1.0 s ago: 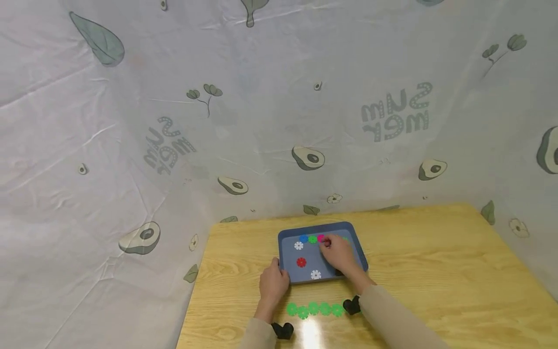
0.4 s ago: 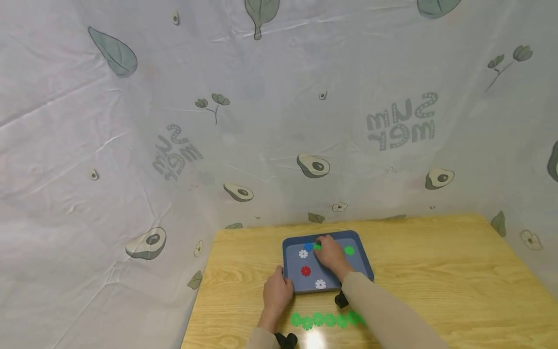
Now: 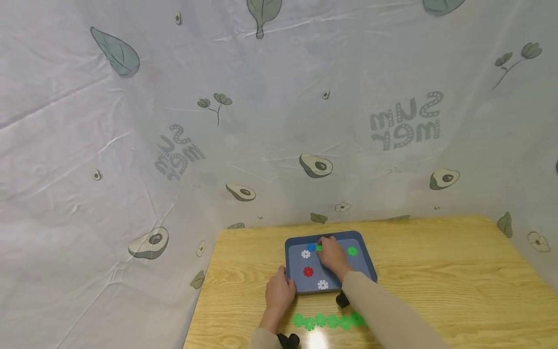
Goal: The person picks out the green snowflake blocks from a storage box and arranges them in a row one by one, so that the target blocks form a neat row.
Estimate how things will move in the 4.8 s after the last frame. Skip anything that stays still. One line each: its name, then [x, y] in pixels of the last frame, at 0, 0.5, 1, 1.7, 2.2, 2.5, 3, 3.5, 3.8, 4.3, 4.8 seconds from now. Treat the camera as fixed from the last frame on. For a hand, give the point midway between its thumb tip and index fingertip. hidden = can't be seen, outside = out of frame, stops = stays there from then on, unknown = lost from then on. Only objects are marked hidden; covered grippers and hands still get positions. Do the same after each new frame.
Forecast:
green snowflake block: [319, 248] [323, 249] [349, 266] [399, 310] [398, 324] stops
right hand: [323, 249] [327, 251] [352, 264] [402, 308] [400, 320] [395, 308] [365, 261] [354, 246] [356, 249] [356, 254] [361, 254]

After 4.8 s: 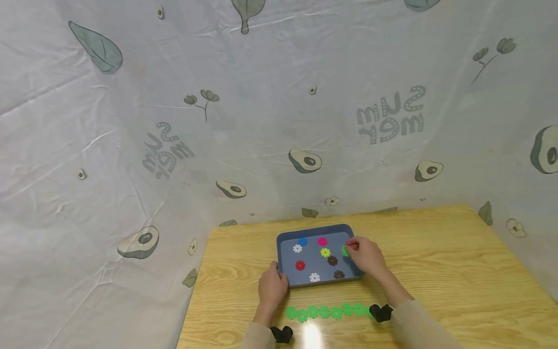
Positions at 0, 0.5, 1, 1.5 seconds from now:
green snowflake block: [345, 251] [385, 274] [403, 305] [399, 311]
right hand: [351, 247] [391, 269] [409, 300] [404, 306]

